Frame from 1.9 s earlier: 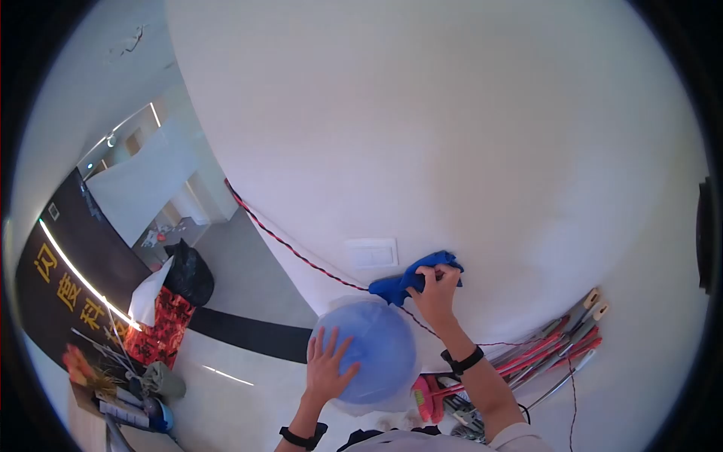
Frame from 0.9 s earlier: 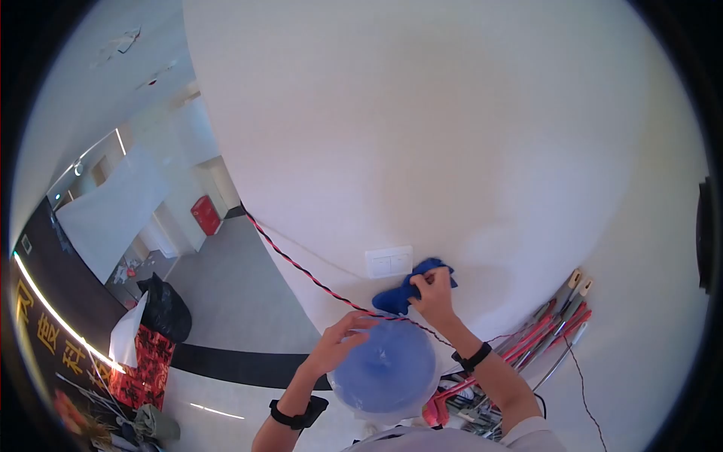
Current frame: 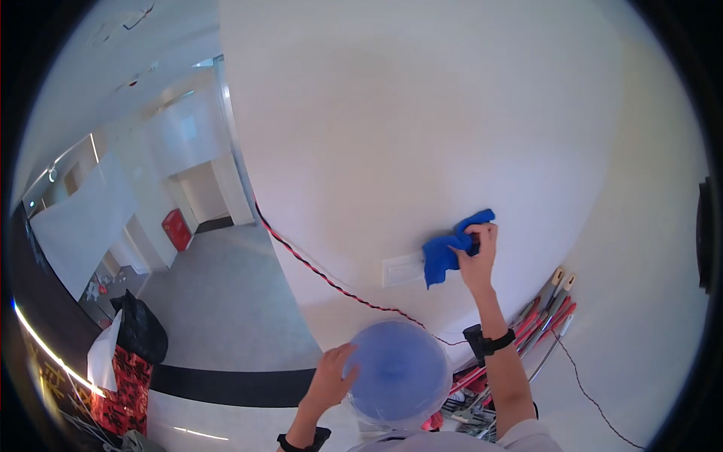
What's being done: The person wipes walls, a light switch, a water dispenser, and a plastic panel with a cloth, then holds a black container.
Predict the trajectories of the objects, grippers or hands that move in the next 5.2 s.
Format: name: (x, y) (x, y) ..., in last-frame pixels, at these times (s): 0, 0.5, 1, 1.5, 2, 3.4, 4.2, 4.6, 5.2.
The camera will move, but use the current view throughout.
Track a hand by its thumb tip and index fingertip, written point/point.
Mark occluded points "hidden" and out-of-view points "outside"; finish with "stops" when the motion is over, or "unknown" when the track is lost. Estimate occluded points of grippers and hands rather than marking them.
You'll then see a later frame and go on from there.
blue cleaning cloth: (452, 246) (358, 263) (393, 253) (342, 261) (306, 264) (339, 296) (400, 302) (432, 283) (394, 304)
left hand: (361, 368)/(356, 346) (370, 384)/(367, 360) (370, 380)/(372, 355) (370, 382)/(368, 356) (371, 384)/(368, 361) unknown
right hand: (454, 245)/(467, 232) (362, 268)/(369, 251) (395, 246)/(413, 240) (348, 265)/(352, 248) (303, 279)/(301, 263) (346, 305)/(344, 292) (416, 306)/(414, 296) (437, 290)/(444, 278) (405, 310)/(411, 294)

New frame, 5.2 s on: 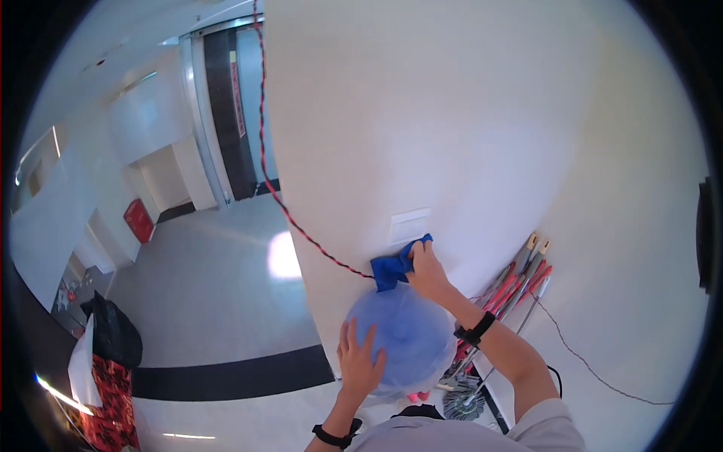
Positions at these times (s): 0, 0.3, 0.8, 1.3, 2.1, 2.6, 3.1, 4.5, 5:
blue cleaning cloth: (396, 264) (396, 272) (371, 296) (338, 283) (311, 301) (320, 304) (325, 259) (409, 341) (416, 344)
red and black twisted wire: (350, 269) (350, 269) (373, 223) (376, 205) (384, 205) (385, 214) (381, 270) stops
left hand: (382, 351)/(374, 327) (372, 342)/(354, 315) (381, 248)/(376, 217) (397, 221)/(394, 210) (379, 232)/(379, 220) (370, 247)/(374, 226) (299, 271)/(306, 251) (390, 340)/(387, 327) (411, 333)/(397, 328)
right hand: (407, 270)/(413, 254) (408, 274)/(413, 257) (381, 299)/(388, 281) (335, 248)/(342, 226) (321, 273)/(326, 251) (338, 275)/(344, 253) (321, 261)/(342, 248) (415, 360)/(418, 342) (428, 364)/(431, 353)

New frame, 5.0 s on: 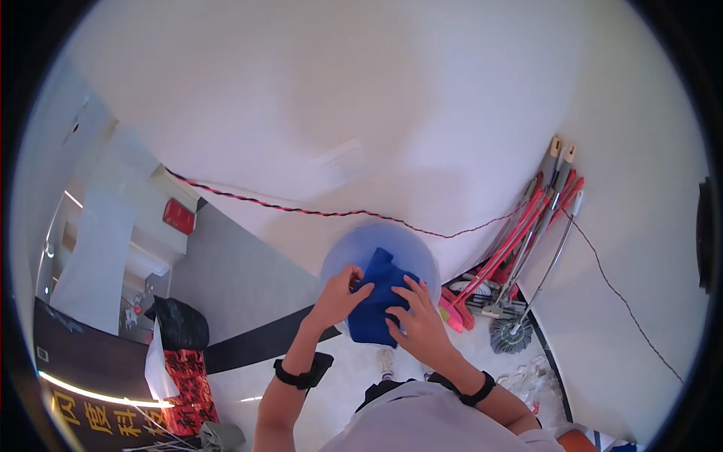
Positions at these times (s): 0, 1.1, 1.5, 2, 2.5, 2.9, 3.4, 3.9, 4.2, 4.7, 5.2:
blue cleaning cloth: (377, 297) (360, 281) (361, 286) (451, 275) (381, 253) (387, 277) (363, 251) (392, 279) (405, 255) (326, 291) (309, 288)
left hand: (373, 284)/(361, 279) (328, 293)/(321, 270) unknown
right hand: (390, 321)/(391, 309) (340, 335)/(343, 281) (343, 325)/(345, 291) (498, 259)/(461, 253) (359, 289)/(368, 256) (374, 317)/(376, 286) (344, 284)/(353, 256) (392, 321)/(382, 290) (400, 293)/(403, 258) (331, 328)/(315, 300) (334, 312)/(322, 280)

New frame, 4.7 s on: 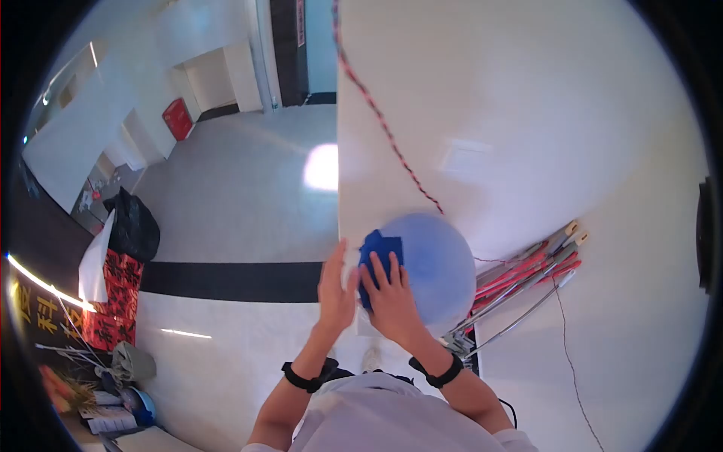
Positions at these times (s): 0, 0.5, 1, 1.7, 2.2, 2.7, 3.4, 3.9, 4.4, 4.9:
blue cleaning cloth: (381, 261) (363, 251) (360, 260) (364, 270) (357, 282) (360, 273) (359, 299) (322, 311) (349, 305) (350, 304)
left hand: (351, 270)/(343, 244) (382, 271)/(362, 246) (363, 276)/(355, 254) (367, 287)/(362, 266) (359, 288)/(358, 275) (366, 288)/(359, 267) (351, 298)/(359, 297) (313, 315)/(324, 315) (350, 313)/(350, 300) (353, 309)/(354, 301)
right hand: (368, 300)/(367, 265) (388, 285)/(388, 249) (373, 285)/(377, 255) (370, 286)/(363, 267) (371, 287)/(362, 269) (372, 285)/(364, 269) (375, 282)/(362, 266) (334, 332)/(330, 320) (344, 325)/(350, 305) (348, 327)/(352, 321)

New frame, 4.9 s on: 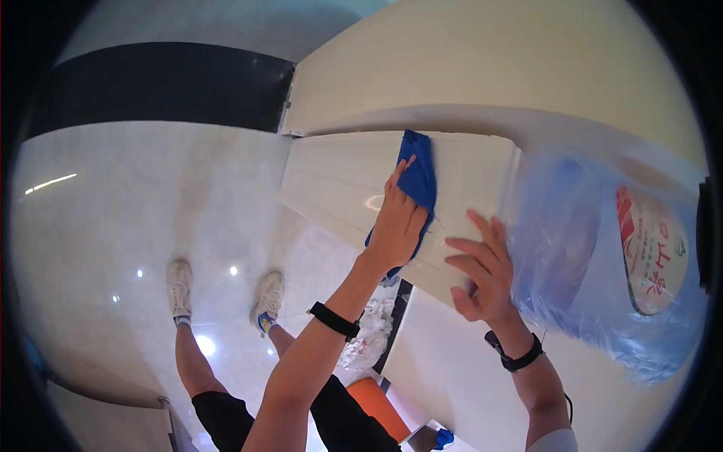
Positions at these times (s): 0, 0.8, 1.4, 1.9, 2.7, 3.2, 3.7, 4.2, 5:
blue cleaning cloth: (413, 189) (403, 183) (394, 189) (435, 193) (433, 198) (391, 182) (404, 197) (407, 180) (438, 202)
left hand: (425, 209)/(427, 187) (418, 202)/(421, 185) (409, 202)/(394, 185) (471, 253)/(454, 182) (470, 284)/(451, 197) (409, 195)/(405, 174) (419, 232)/(408, 190) (439, 228)/(419, 179) (444, 258)/(453, 196)
right hand: (449, 283)/(454, 265) (456, 264)/(450, 268) (462, 273)/(464, 270) (463, 272)/(461, 269) (467, 270)/(461, 269) (464, 262)/(461, 269) (462, 258)/(460, 269) (470, 261)/(463, 270) (469, 266)/(474, 274)

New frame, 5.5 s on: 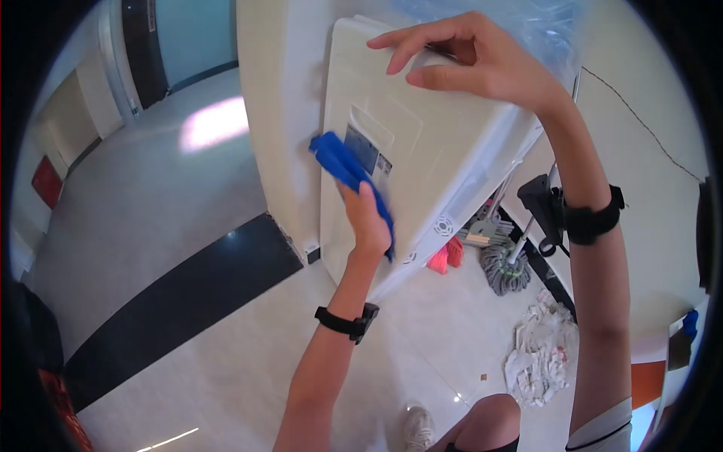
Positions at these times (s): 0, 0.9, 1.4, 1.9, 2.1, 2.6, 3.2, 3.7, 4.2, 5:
blue cleaning cloth: (350, 177) (339, 241) (357, 170) (334, 254) (340, 241) (352, 195) (339, 265) (363, 174) (472, 173) (642, 136)
left hand: (356, 179)/(340, 156) (351, 239)/(330, 235) (400, 198)/(370, 167) (345, 254)/(328, 252) (360, 244)/(345, 237) (396, 221)/(366, 178) (346, 262)/(339, 261) (407, 183)/(372, 168) (421, 195)/(429, 166) (635, 117)/(615, 113)
right hand: (421, 77)/(401, 72) (422, 68)/(407, 67) (421, 67)/(406, 68) (416, 56)/(410, 68) (416, 58)/(406, 67) (413, 57)/(406, 66) (423, 53)/(410, 65) (436, 82)/(417, 83) (536, 38)/(513, 24) (655, 132)/(631, 143)

